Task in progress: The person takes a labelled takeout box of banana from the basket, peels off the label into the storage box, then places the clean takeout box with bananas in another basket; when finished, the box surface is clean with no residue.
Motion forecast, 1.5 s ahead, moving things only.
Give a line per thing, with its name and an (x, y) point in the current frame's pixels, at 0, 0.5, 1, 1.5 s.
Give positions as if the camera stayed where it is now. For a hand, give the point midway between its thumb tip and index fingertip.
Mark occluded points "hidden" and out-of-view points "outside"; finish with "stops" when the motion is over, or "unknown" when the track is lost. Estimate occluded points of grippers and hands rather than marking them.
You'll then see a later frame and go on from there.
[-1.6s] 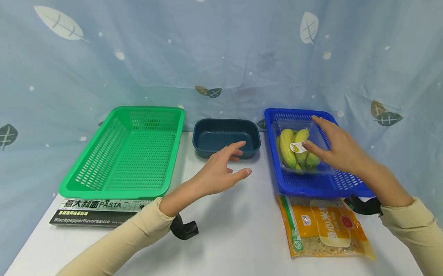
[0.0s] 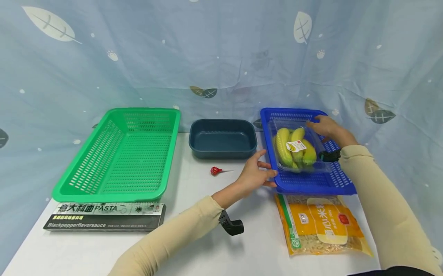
clear plastic box of bananas: (297, 146) (296, 146) (301, 145) (303, 130)
white banana label sticker: (296, 146) (295, 146) (300, 145) (302, 130)
right hand: (312, 119) (306, 123) (314, 121) (323, 103)

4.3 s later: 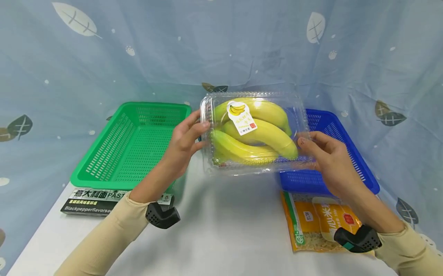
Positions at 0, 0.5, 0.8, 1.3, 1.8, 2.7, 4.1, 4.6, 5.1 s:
clear plastic box of bananas: (254, 132) (241, 161) (238, 179) (232, 199) (232, 196) (232, 192) stops
white banana label sticker: (241, 117) (225, 147) (223, 165) (219, 186) (221, 182) (220, 178) (221, 182) (221, 182) (224, 182)
left hand: (202, 115) (191, 144) (192, 163) (191, 185) (196, 184) stops
right hand: (297, 141) (285, 168) (281, 186) (270, 208) (266, 205) (249, 191) (215, 175) (219, 175) (225, 178)

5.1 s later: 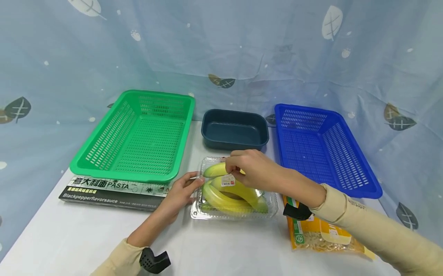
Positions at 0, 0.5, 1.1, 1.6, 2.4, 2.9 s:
white banana label sticker: (228, 179) (236, 181) (248, 182) (259, 154) (260, 124) (252, 123)
left hand: (200, 177) (198, 178) (196, 187) (191, 148) (203, 109) (207, 110)
right hand: (230, 175) (237, 181) (252, 185) (263, 155) (261, 119) (253, 117)

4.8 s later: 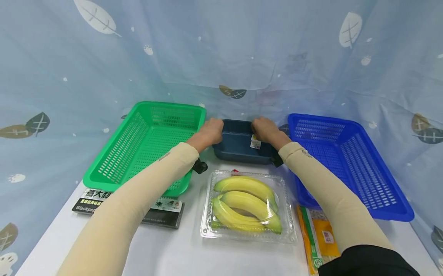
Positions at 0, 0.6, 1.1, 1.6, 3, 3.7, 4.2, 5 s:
clear plastic box of bananas: (246, 205) (246, 205) (246, 205) (246, 205) (246, 205) (246, 205) (246, 204) (258, 212)
left hand: (220, 136) (220, 136) (219, 136) (223, 139) (225, 167) (216, 172) (217, 176) (220, 196)
right hand: (256, 135) (257, 133) (261, 133) (265, 135) (278, 170) (290, 216) (288, 211) (304, 208)

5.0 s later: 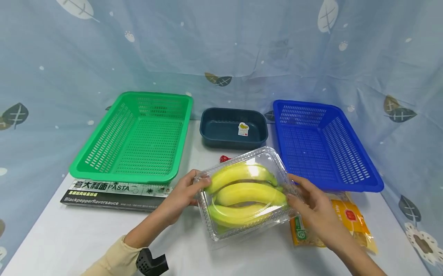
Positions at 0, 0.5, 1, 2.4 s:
clear plastic box of bananas: (244, 194) (249, 179) (239, 161) (174, 126)
left hand: (208, 181) (209, 171) (196, 158) (132, 137)
right hand: (286, 186) (292, 167) (285, 144) (213, 92)

